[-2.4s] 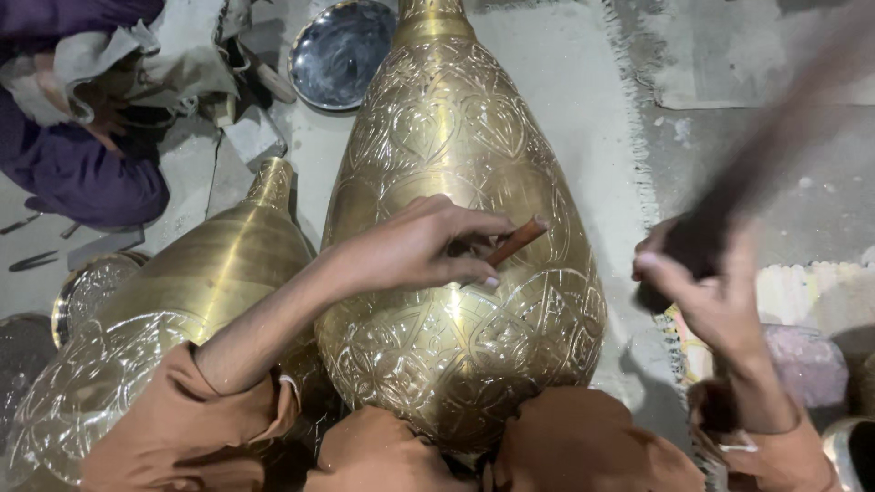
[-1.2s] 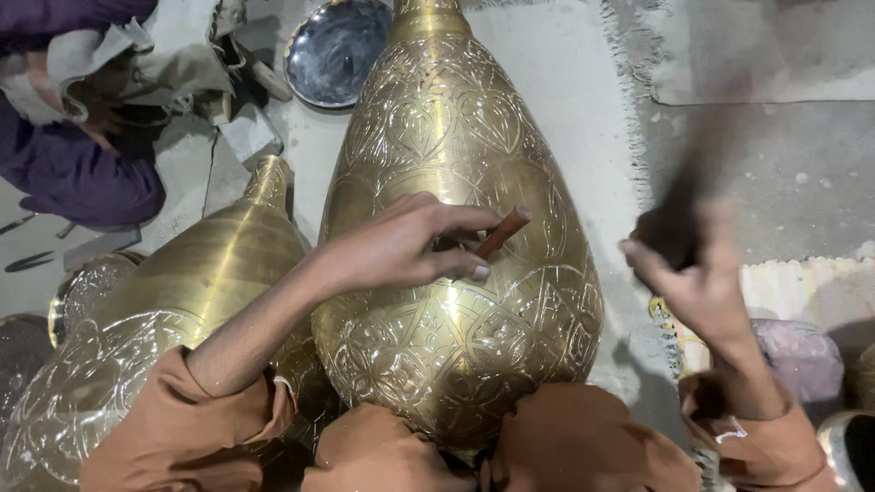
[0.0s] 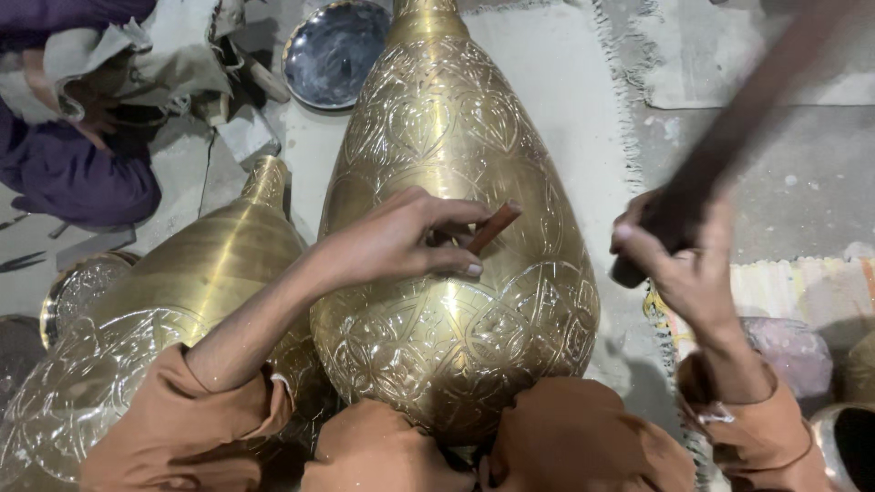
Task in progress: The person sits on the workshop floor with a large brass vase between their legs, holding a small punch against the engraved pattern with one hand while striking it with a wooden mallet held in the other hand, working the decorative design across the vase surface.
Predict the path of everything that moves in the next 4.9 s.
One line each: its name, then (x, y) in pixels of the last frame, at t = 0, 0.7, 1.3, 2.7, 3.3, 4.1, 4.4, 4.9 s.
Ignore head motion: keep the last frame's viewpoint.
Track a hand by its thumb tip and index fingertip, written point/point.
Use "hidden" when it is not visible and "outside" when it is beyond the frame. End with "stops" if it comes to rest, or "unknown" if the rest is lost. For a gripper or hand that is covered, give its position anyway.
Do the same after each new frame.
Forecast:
small reddish-brown punch: (489, 230) (485, 224) (482, 224) (474, 221) (475, 225) (375, 202) (412, 231) (510, 282)
dark wooden mallet stick: (725, 137) (720, 124) (559, 186) (715, 121) (644, 164) (645, 300) (742, 295) (789, 315)
left hand: (471, 275)/(493, 232) (470, 265)/(495, 226) (470, 266)/(492, 234) (457, 260)/(486, 226) (456, 263)/(485, 235) (390, 258)/(399, 218) (418, 291)/(434, 257) (498, 318)/(543, 261)
right hand: (619, 241)/(637, 195) (616, 236)/(649, 187) (610, 238)/(633, 179) (625, 223)/(654, 176) (617, 242)/(635, 192) (633, 356)/(633, 333) (705, 384)/(729, 338) (690, 376)/(713, 330)

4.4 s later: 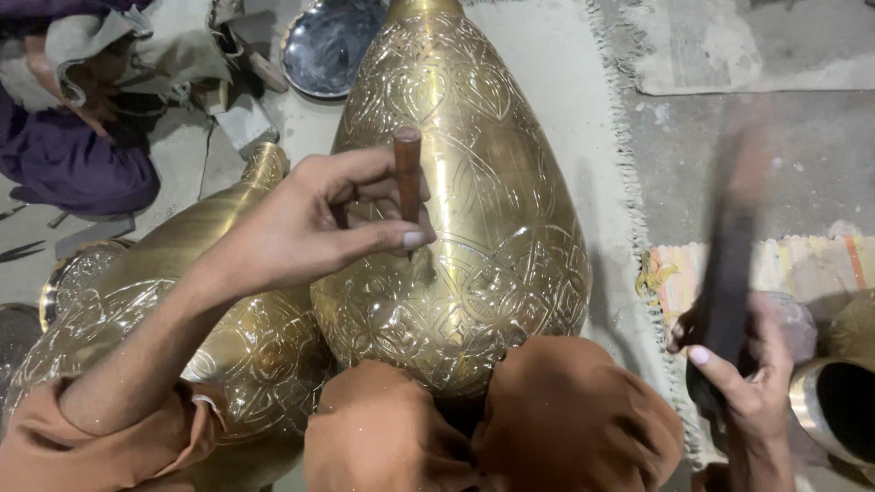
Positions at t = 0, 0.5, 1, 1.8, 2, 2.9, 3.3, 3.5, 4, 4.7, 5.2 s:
small reddish-brown punch: (409, 184) (503, 240) (517, 269) (510, 266) (513, 266) (516, 232) (499, 233) stops
dark wooden mallet stick: (729, 260) (773, 275) (696, 253) (694, 234) (721, 239) (666, 236) (631, 225) (648, 196) (755, 180) (690, 197) (728, 178)
left hand: (415, 242)/(430, 211) (493, 275)/(536, 220) (488, 302)/(530, 270) (490, 299)/(525, 270) (488, 297)/(525, 270) (508, 265)/(545, 222) (490, 276)/(517, 226) (493, 275)/(519, 227) (482, 274)/(510, 228) (478, 273)/(504, 233) (485, 273)/(511, 233)
right hand: (694, 346)/(717, 303) (679, 338)/(701, 295) (644, 331)/(666, 314) (620, 292)/(669, 247) (617, 287)/(664, 243) (632, 301)/(675, 257) (639, 287)/(678, 238) (664, 263)/(713, 217) (646, 227)/(719, 163) (630, 247)/(651, 192) (631, 236)/(668, 190)

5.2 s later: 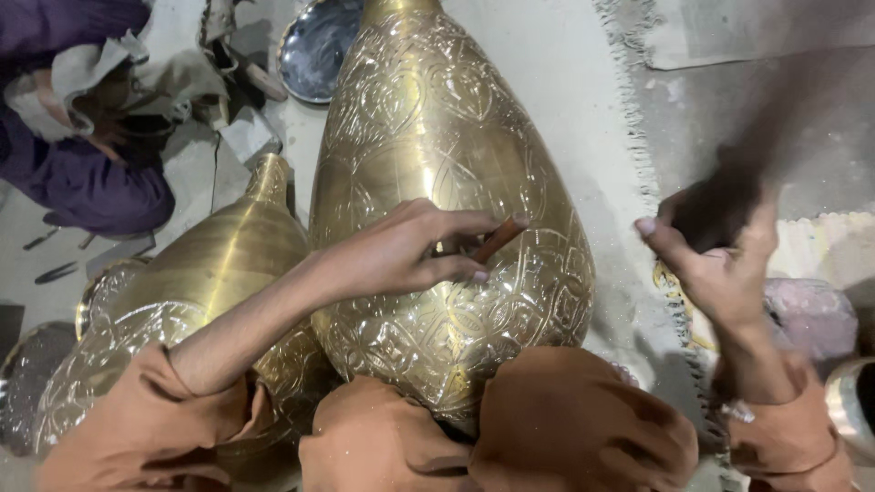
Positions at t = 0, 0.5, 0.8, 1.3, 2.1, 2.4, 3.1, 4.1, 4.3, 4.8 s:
small reddish-brown punch: (496, 241) (497, 242) (466, 218) (451, 222) (456, 219) (458, 219) (461, 221) (473, 226) (473, 229) (477, 239)
dark wooden mallet stick: (745, 164) (656, 169) (623, 157) (607, 118) (704, 82) (693, 90) (541, 165) (531, 186) (567, 185) (610, 217)
left hand: (484, 280)/(510, 236) (477, 281)/(505, 245) (467, 258)/(481, 227) (456, 256)/(460, 229) (455, 255)/(466, 235) (459, 256)/(467, 235) (461, 260)/(475, 231) (460, 264)/(487, 220) (464, 262)/(484, 238) (455, 276)/(491, 239)
right hand: (639, 232)/(678, 181) (618, 253)/(634, 199) (636, 243)/(666, 176) (658, 182)/(702, 104) (599, 179)/(618, 104) (599, 170)/(636, 84) (582, 206)/(621, 111) (587, 227)/(622, 153) (592, 234)/(630, 162) (610, 238)/(626, 178)

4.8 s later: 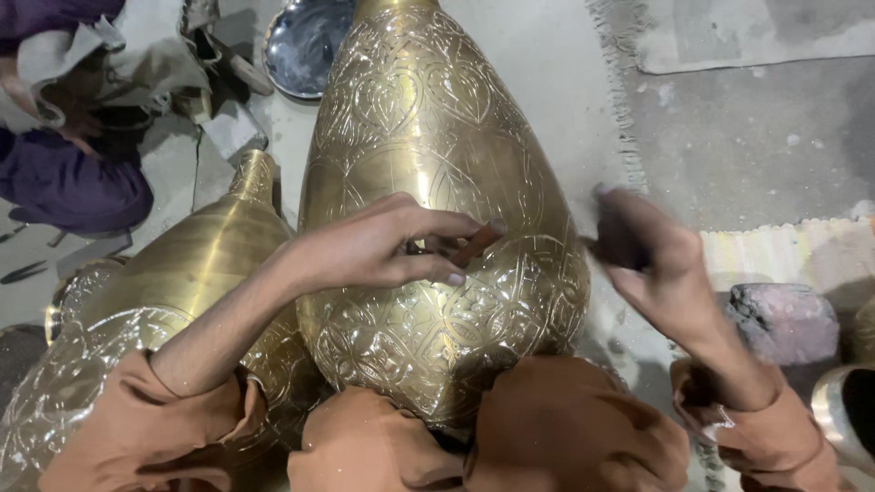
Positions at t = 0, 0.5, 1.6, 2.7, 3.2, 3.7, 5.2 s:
small reddish-brown punch: (474, 246) (479, 255) (457, 255) (477, 262) (480, 263) (483, 263) (492, 267)
dark wooden mallet stick: (608, 225) (713, 165) (677, 221) (748, 212) (647, 242) (771, 194) (650, 221)
left hand: (452, 284)/(489, 246) (455, 290)/(494, 251) (453, 296)/(480, 239) (463, 306)/(485, 276) (463, 302)/(494, 265) (468, 304)/(495, 272) (468, 309)/(513, 265)
right hand: (607, 246)/(626, 187) (602, 259)/(642, 204) (660, 326)/(699, 264) (688, 270)/(732, 230) (641, 273)/(678, 214) (658, 259)/(705, 204) (632, 280)/(657, 243)

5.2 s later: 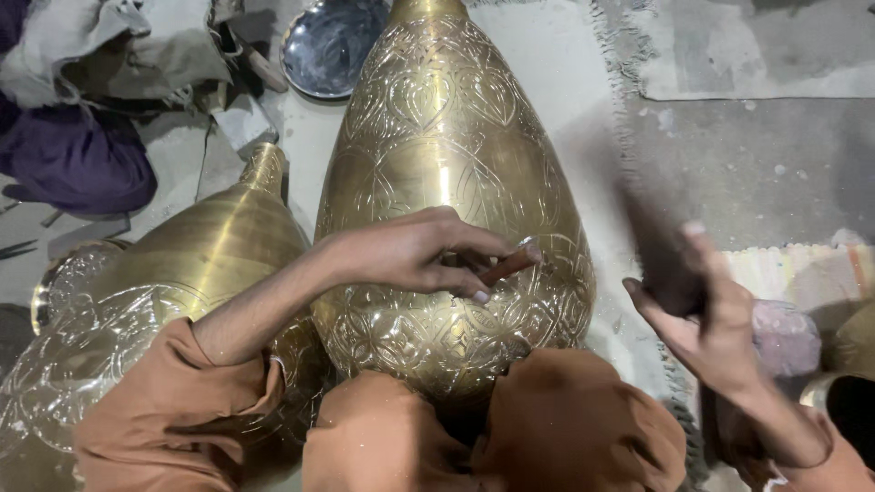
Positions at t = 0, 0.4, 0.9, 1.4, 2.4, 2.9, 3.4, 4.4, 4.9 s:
small reddish-brown punch: (506, 265) (500, 258) (501, 260) (504, 261) (496, 255) (500, 258) (503, 263) (505, 265) (491, 227)
dark wooden mallet stick: (654, 232) (728, 190) (725, 184) (651, 242) (641, 261) (712, 171) (745, 263) (711, 196) (633, 225)
left hand: (482, 303)/(526, 264) (479, 295)/(519, 254) (479, 300)/(515, 265) (483, 297)/(524, 262) (476, 293)/(516, 255) (474, 296)/(516, 258) (477, 297)/(521, 266) (476, 296)/(525, 265) (488, 258)/(524, 227)
right hand: (633, 288)/(659, 253) (689, 265)/(702, 253) (625, 292)/(658, 240) (631, 293)/(685, 246) (632, 287)/(660, 235) (623, 295)/(655, 259) (631, 281)/(692, 227) (622, 288)/(658, 250) (636, 294)/(669, 238)

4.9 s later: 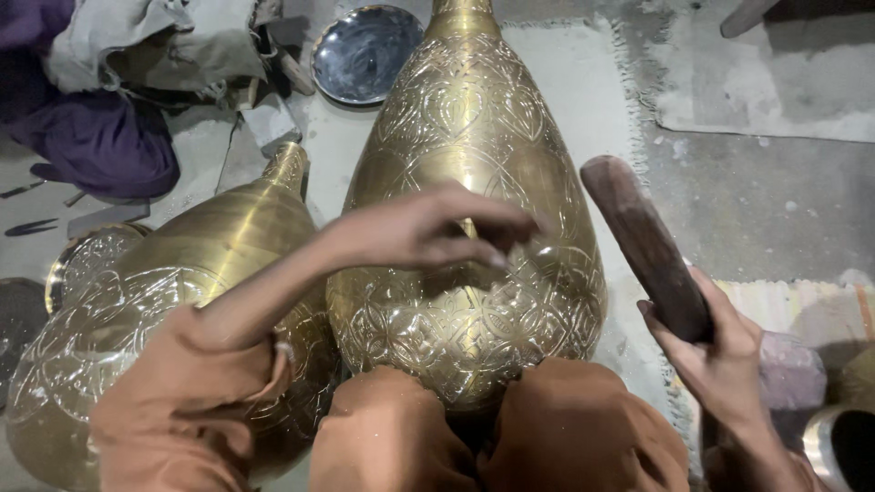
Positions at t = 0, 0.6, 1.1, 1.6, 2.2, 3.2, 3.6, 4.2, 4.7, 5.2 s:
small reddish-brown punch: (514, 238) (403, 373) (436, 234) (485, 244) (480, 243) (479, 250) (480, 248) (478, 250) (470, 217) (478, 236)
dark wooden mallet stick: (648, 249) (663, 253) (801, 270) (693, 249) (678, 221) (641, 265) (593, 218) (575, 225) (752, 204) (645, 183)
left hand: (509, 268)/(547, 241) (399, 417)/(412, 399) (443, 276)/(457, 242) (479, 280)/(506, 232) (473, 280)/(494, 242) (471, 284)/(485, 265) (472, 286)/(487, 264) (464, 287)/(484, 255) (466, 252)/(486, 218) (468, 271)/(501, 223)
right hand: (647, 317)/(683, 264) (643, 345)/(657, 314) (743, 390)/(765, 320) (692, 368)/(709, 303) (668, 302)/(699, 240) (647, 292)/(667, 245) (654, 288)/(692, 222) (640, 302)/(680, 232) (663, 297)/(716, 266) (671, 267)/(740, 206)

